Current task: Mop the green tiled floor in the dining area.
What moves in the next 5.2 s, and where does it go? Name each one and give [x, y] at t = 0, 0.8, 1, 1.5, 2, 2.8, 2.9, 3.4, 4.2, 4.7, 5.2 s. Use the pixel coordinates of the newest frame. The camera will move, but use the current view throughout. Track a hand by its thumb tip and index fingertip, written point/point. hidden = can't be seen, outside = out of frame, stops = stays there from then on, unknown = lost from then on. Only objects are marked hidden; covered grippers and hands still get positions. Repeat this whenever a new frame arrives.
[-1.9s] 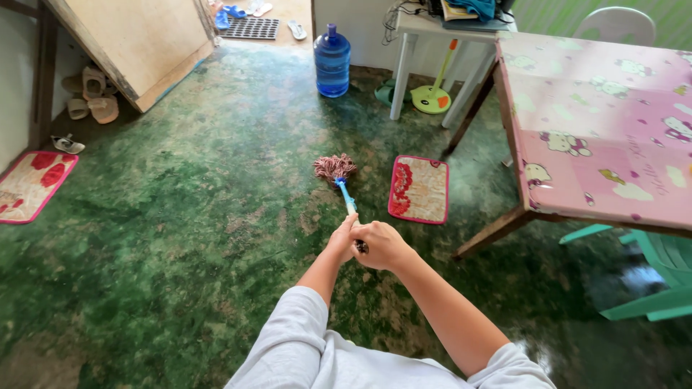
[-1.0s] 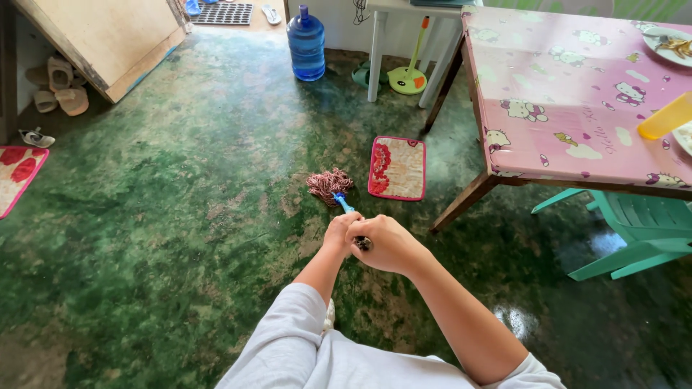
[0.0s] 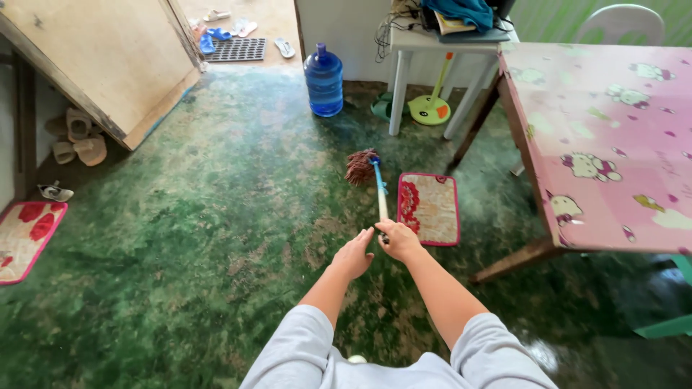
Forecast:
string mop with blue and white handle: [378, 179] [378, 185] [379, 204] [391, 276] [364, 345] [301, 256] [295, 233] [283, 171] [278, 195] [291, 264] [288, 337]
left hand: [371, 256]/[370, 227] [366, 256]/[371, 233] [370, 268]/[376, 241] [405, 307]/[406, 298] [424, 337]/[416, 334] [338, 279]/[335, 273] [330, 269]/[328, 253] [307, 240]/[304, 216] [314, 251]/[304, 224] [332, 280]/[325, 272] [351, 309]/[351, 310]
right hand: [379, 238]/[376, 225] [375, 265]/[372, 258] [373, 281]/[372, 276] [408, 359]/[408, 354] outside [332, 308]/[328, 298] [323, 283]/[320, 276] [312, 206]/[313, 202] [302, 233]/[300, 229] [322, 322]/[321, 319] [352, 369]/[348, 362]

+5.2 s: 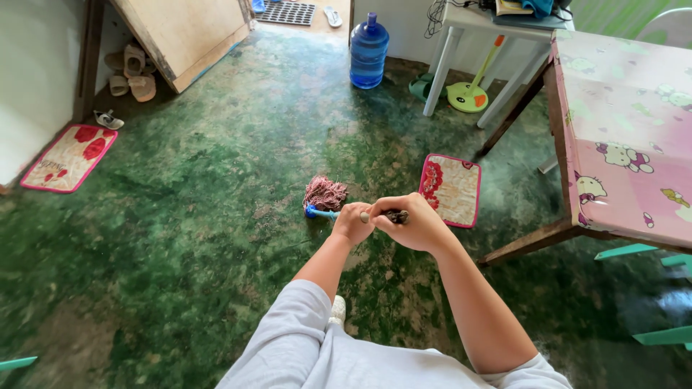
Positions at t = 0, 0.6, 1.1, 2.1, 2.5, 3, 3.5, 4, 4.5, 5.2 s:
string mop with blue and white handle: [322, 214] [308, 175] [279, 111] [261, 91] [274, 122] [276, 167] [254, 202] [228, 177] [219, 114] [219, 88]
left hand: [373, 216]/[372, 218] [347, 195]/[341, 200] [309, 162]/[306, 139] [290, 160]/[284, 138] [299, 171]/[294, 146] [324, 194]/[316, 200] [314, 213]/[306, 214] [277, 197]/[273, 205] [253, 171]/[250, 148] [237, 160]/[236, 140]
right hand: [377, 222]/[374, 220] [333, 197]/[336, 198] [296, 135]/[298, 136] [280, 127]/[283, 126] [280, 152]/[282, 151] [292, 205]/[294, 204] [276, 211]/[284, 218] [235, 204]/[252, 209] [238, 147]/[240, 148] [236, 121]/[242, 123]

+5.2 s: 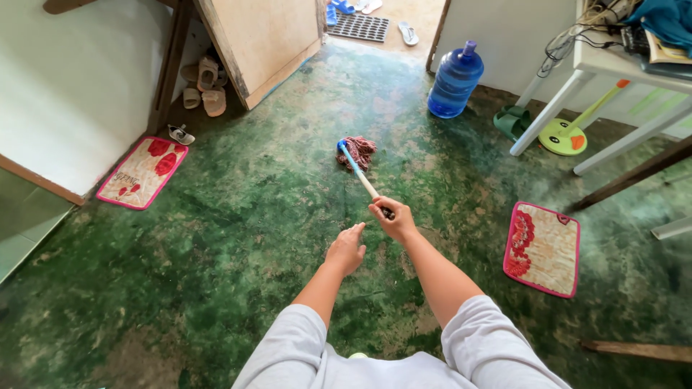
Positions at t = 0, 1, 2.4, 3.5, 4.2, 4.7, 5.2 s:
string mop with blue and white handle: [354, 165] [379, 282] [309, 246] [290, 171] [340, 246] [389, 309] [399, 255]
left hand: [364, 248]/[362, 222] [422, 305]/[415, 303] [353, 280]/[352, 272] [322, 244]/[312, 216] [370, 279]/[367, 270] [416, 330]/[412, 325] [405, 291]/[410, 285]
right hand: [370, 207]/[374, 206] [426, 377]/[431, 373] [342, 319]/[358, 325] [307, 218]/[312, 218] [339, 318]/[359, 322] outside/[394, 383] [380, 336]/[382, 332]

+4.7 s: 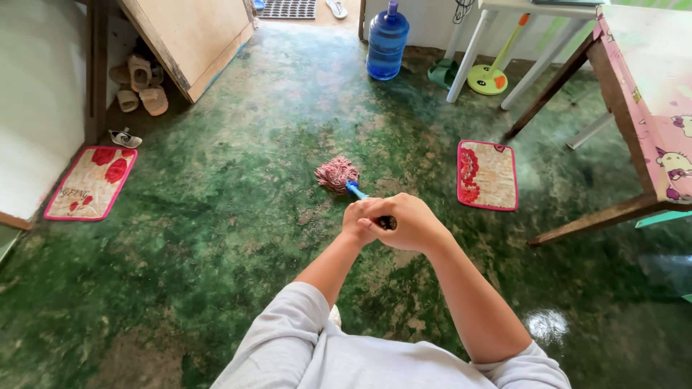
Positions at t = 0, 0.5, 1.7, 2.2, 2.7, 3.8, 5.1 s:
string mop with blue and white handle: [356, 190] [357, 158] [357, 78] [364, 101] [382, 131] [398, 99] [407, 72]
left hand: [383, 215]/[380, 213] [370, 196]/[374, 192] [353, 148]/[350, 139] [370, 152]/[366, 137] [399, 166]/[395, 163] [392, 131]/[398, 131] [393, 133]/[388, 112]
right hand: [364, 226]/[368, 223] [354, 212]/[355, 210] [350, 128]/[351, 126] [356, 141]/[355, 138] [387, 159]/[386, 156] [385, 129]/[383, 121] [393, 115]/[396, 109]

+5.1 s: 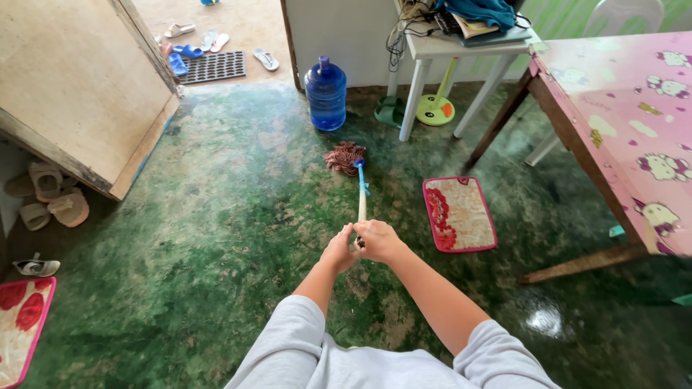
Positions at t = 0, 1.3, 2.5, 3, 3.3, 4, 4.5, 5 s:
string mop with blue and white handle: [361, 180] [411, 277] [392, 145] [407, 163] [422, 194] [464, 316] [461, 278] [437, 194]
left hand: [360, 248]/[349, 222] [417, 289]/[415, 282] [379, 220]/[377, 198] [387, 235]/[381, 215] [408, 260]/[403, 233] [482, 337]/[483, 327] [473, 301]/[462, 308] [421, 254]/[421, 230]
right hand: [356, 243]/[358, 234] [431, 343]/[430, 338] [387, 206]/[386, 193] [402, 223]/[405, 214] [417, 264]/[421, 254] outside/[504, 386] [488, 370]/[486, 362] [429, 252]/[428, 251]

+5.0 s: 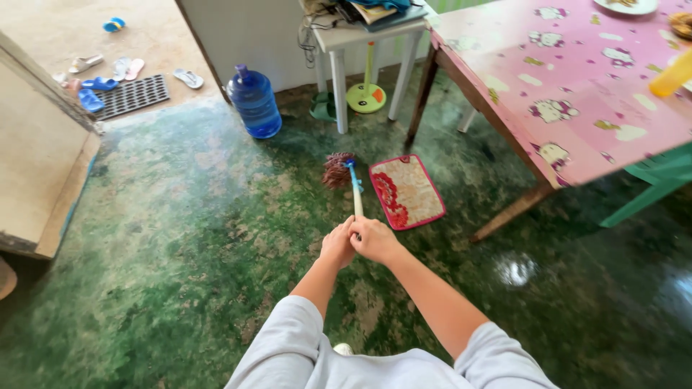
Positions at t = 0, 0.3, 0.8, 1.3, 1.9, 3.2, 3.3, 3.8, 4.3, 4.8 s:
string mop with blue and white handle: [354, 179] [348, 157] [352, 166] [364, 228] [349, 288] [274, 142] [273, 141] [265, 166] [262, 228] [247, 292]
left hand: [354, 239]/[351, 216] [347, 237]/[340, 213] [349, 243]/[342, 220] [381, 272]/[370, 240] [380, 289]/[374, 293] [296, 225]/[282, 204] [294, 225]/[281, 205] [300, 225]/[280, 203] [307, 238]/[302, 235] [308, 274]/[303, 282]
right hand: [352, 235]/[352, 234] [348, 202]/[346, 202] [359, 228]/[355, 225] [383, 298]/[383, 301] [388, 374]/[387, 376] [302, 185]/[292, 172] [295, 186]/[287, 174] [281, 195]/[276, 195] [293, 261]/[283, 259] [312, 309]/[303, 311]

